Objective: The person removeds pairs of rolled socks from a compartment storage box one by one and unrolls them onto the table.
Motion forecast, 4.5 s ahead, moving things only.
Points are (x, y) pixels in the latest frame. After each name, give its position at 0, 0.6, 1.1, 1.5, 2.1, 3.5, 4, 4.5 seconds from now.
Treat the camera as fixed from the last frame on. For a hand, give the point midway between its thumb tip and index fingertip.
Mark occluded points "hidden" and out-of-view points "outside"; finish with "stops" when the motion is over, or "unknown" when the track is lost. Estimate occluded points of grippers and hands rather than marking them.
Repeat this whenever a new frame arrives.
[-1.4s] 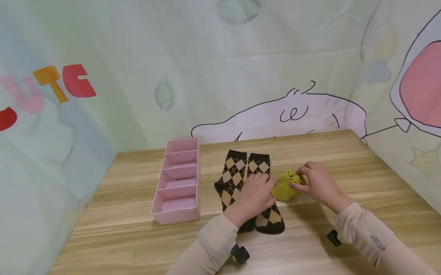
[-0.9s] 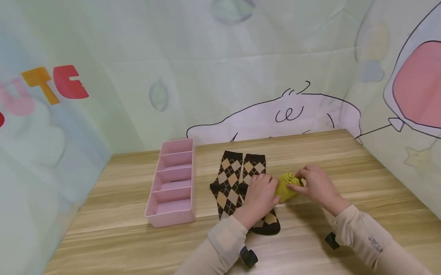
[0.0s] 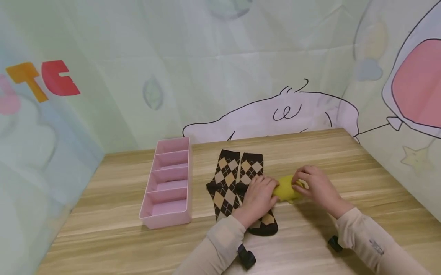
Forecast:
yellow sock with cartoon figure: (286, 189) (286, 188) (283, 190) (283, 196) stops
yellow sock with cartoon figure: (284, 189) (283, 189) (280, 191) (280, 197) (279, 201) (278, 197) stops
left hand: (270, 189) (268, 186) (263, 192) (263, 204) (267, 211) (268, 214) (269, 207) (270, 208)
right hand: (284, 183) (280, 187) (278, 187) (277, 192) (275, 196) (273, 180) (272, 179) (272, 176)

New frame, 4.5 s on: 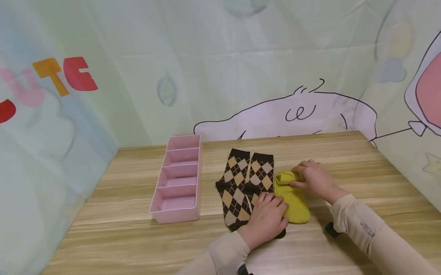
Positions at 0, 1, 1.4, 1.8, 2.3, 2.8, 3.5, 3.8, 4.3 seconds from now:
right hand: (282, 177) (281, 168) (280, 168) (278, 170) (277, 169) (279, 168) (280, 163) stops

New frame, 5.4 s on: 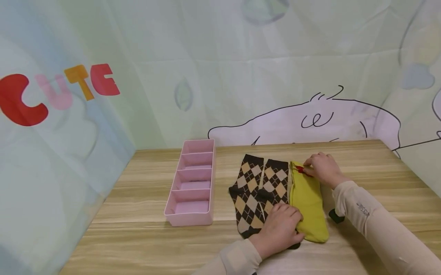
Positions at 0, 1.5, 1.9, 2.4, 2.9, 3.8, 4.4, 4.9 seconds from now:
yellow sock with cartoon figure: (309, 204) (307, 200) (308, 200) (308, 200) (309, 200) (316, 194) (335, 200) (341, 205)
right hand: (294, 167) (295, 158) (295, 160) (299, 159) (299, 161) (303, 154) (319, 157) (327, 162)

